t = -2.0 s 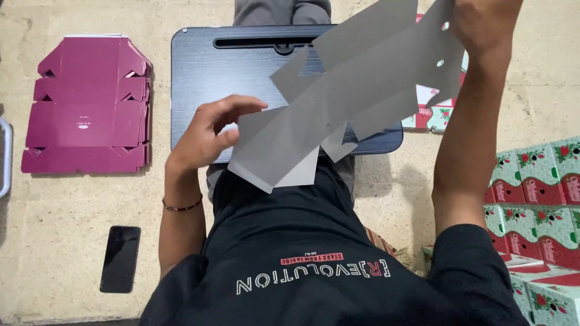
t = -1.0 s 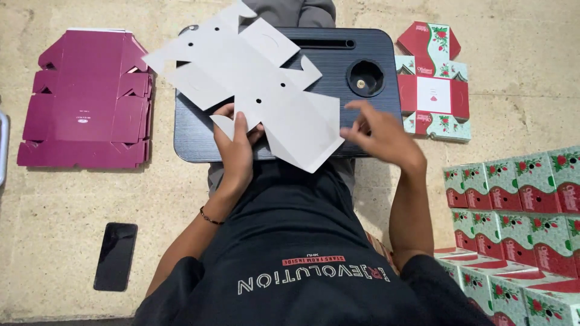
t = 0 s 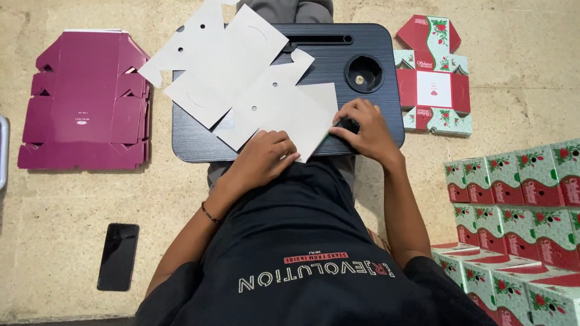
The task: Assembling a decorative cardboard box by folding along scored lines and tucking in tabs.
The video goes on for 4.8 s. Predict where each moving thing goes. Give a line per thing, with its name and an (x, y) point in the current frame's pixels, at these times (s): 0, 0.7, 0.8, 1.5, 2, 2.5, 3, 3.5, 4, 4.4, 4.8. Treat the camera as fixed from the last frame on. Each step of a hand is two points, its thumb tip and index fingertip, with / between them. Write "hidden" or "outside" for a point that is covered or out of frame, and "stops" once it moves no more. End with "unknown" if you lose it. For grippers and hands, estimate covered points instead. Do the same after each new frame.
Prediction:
red and mint floral cardboard box blank: (243, 83) (247, 84) (247, 83) (226, 78) stops
left hand: (299, 157)/(293, 157) (160, 57)/(157, 48) (156, 71)/(148, 64) (304, 134)/(297, 108) (303, 143)/(296, 106) (294, 130)/(297, 109) (294, 130)/(298, 108) (295, 131)/(297, 109) (295, 131)/(298, 110) (295, 131)/(298, 110) (300, 129)/(294, 122)
right hand: (332, 131)/(333, 123) (345, 127)/(350, 120) (343, 115)/(347, 105) (318, 115)/(324, 104) (308, 123)/(326, 87) (302, 138)/(317, 112) (313, 118)/(333, 109) (320, 106)/(338, 104) (320, 105)/(336, 105) (300, 140)/(318, 132) (317, 107)/(337, 109)

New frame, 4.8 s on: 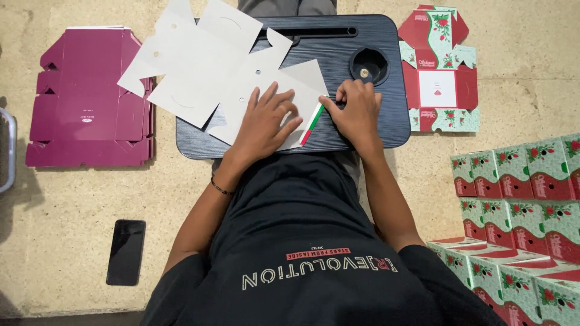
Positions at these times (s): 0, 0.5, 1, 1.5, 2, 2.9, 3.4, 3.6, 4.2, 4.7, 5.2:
red and mint floral cardboard box blank: (227, 73) (230, 80) (239, 85) (283, 85) (271, 83) (270, 82) stops
left hand: (301, 123)/(296, 116) (311, 115)/(305, 124) (321, 134)/(319, 117) (255, 82)/(264, 70) (270, 100)/(273, 90) (292, 125)/(285, 89) (291, 122)/(283, 89) stops
right hand: (319, 100)/(340, 102) (324, 96)/(337, 108) (320, 106)/(325, 123) (324, 101)/(332, 109) (309, 115)/(319, 112) (324, 104)/(335, 101) (295, 136)/(308, 129) (320, 107)/(334, 106) (297, 135)/(318, 126) (303, 126)/(323, 112) (311, 116)/(326, 106)

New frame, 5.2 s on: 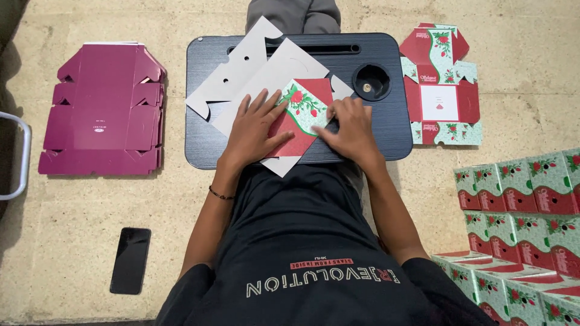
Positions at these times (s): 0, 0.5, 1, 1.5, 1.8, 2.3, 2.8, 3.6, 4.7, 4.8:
red and mint floral cardboard box blank: (275, 94) (274, 94) (275, 94) (275, 95) (274, 95) (276, 95) (297, 86) (289, 103) (283, 104) (283, 104)
left hand: (294, 134)/(287, 103) (294, 134)/(288, 103) (294, 134)/(287, 102) (290, 136)/(291, 110) (292, 139)/(296, 117) (290, 147)/(295, 123) (281, 129)/(298, 111) (244, 120)/(272, 125) (295, 128)/(303, 109) (295, 128)/(303, 109)
right hand: (315, 130)/(330, 120) (320, 122)/(334, 117) (325, 116)/(336, 115) (316, 124)/(333, 112) (318, 117)/(349, 82) (326, 109)/(349, 89) (328, 139)/(332, 142) (330, 117)/(321, 110) (322, 96)/(341, 88) (321, 121)/(339, 95)

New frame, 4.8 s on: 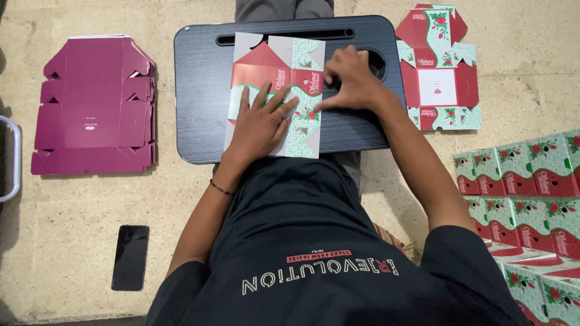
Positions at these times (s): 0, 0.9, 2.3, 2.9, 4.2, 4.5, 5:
red and mint floral cardboard box blank: (276, 95) (275, 95) (273, 95) (273, 95) (267, 77) (268, 85) (277, 86)
left hand: (289, 119)/(297, 99) (290, 119)/(296, 98) (290, 119)/(295, 99) (287, 117)/(285, 97) (227, 99)/(220, 75) (227, 97)/(219, 71) (250, 91)/(238, 68)
right hand: (315, 112)/(333, 84) (315, 98)/(335, 83) (312, 105)/(330, 98) (298, 123)/(315, 99) (252, 135)/(238, 117) (256, 149)/(248, 133) (306, 97)/(314, 82)

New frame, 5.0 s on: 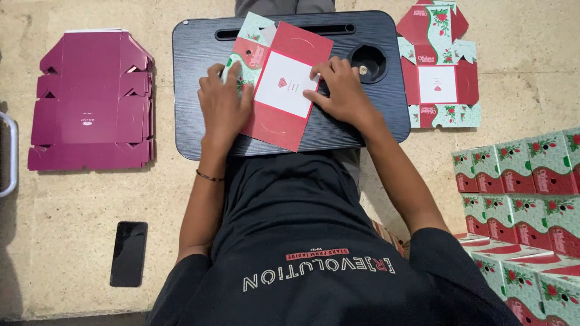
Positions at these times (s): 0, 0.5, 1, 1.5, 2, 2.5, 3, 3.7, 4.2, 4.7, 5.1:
left hand: (249, 89)/(237, 65) (261, 99)/(244, 73) (261, 99)/(245, 74) (260, 99)/(245, 74) (261, 101)/(246, 75) (261, 100)/(246, 75) (263, 101)/(247, 76) (256, 100)/(224, 68) (224, 91)/(227, 90) (207, 95)/(214, 91) (183, 107)/(179, 109)
right hand: (306, 95)/(313, 79) (307, 105)/(314, 86) (309, 101)/(327, 93) (308, 98)/(325, 99) (312, 92)/(329, 96) (314, 88)/(332, 91) (323, 73)/(344, 83) (312, 83)/(331, 87) (312, 108)/(319, 87) (317, 103)/(322, 89) (381, 84)/(406, 76)

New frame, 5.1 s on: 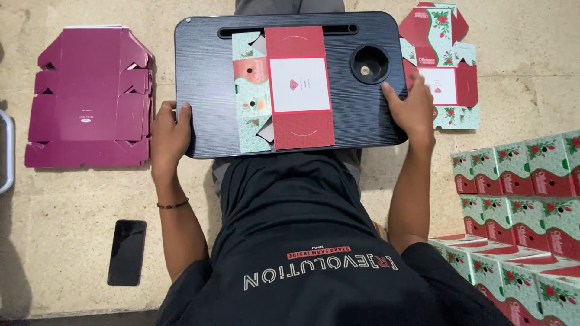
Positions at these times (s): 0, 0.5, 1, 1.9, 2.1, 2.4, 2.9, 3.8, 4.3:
left hand: (185, 103)/(181, 106) (175, 93)/(184, 99) (213, 175)/(211, 174) (205, 149)/(204, 142) (205, 150)/(206, 144) (207, 152)/(207, 150) (136, 128)/(140, 120) (239, 93)/(240, 86) (239, 92)/(241, 87)
right hand: (384, 83)/(409, 76) (400, 80)/(401, 90) (377, 151)/(380, 144) (368, 142)/(367, 147) (367, 144)/(367, 150) (366, 145)/(367, 153) (460, 119)/(465, 117) (299, 126)/(311, 96) (299, 127)/(310, 96)

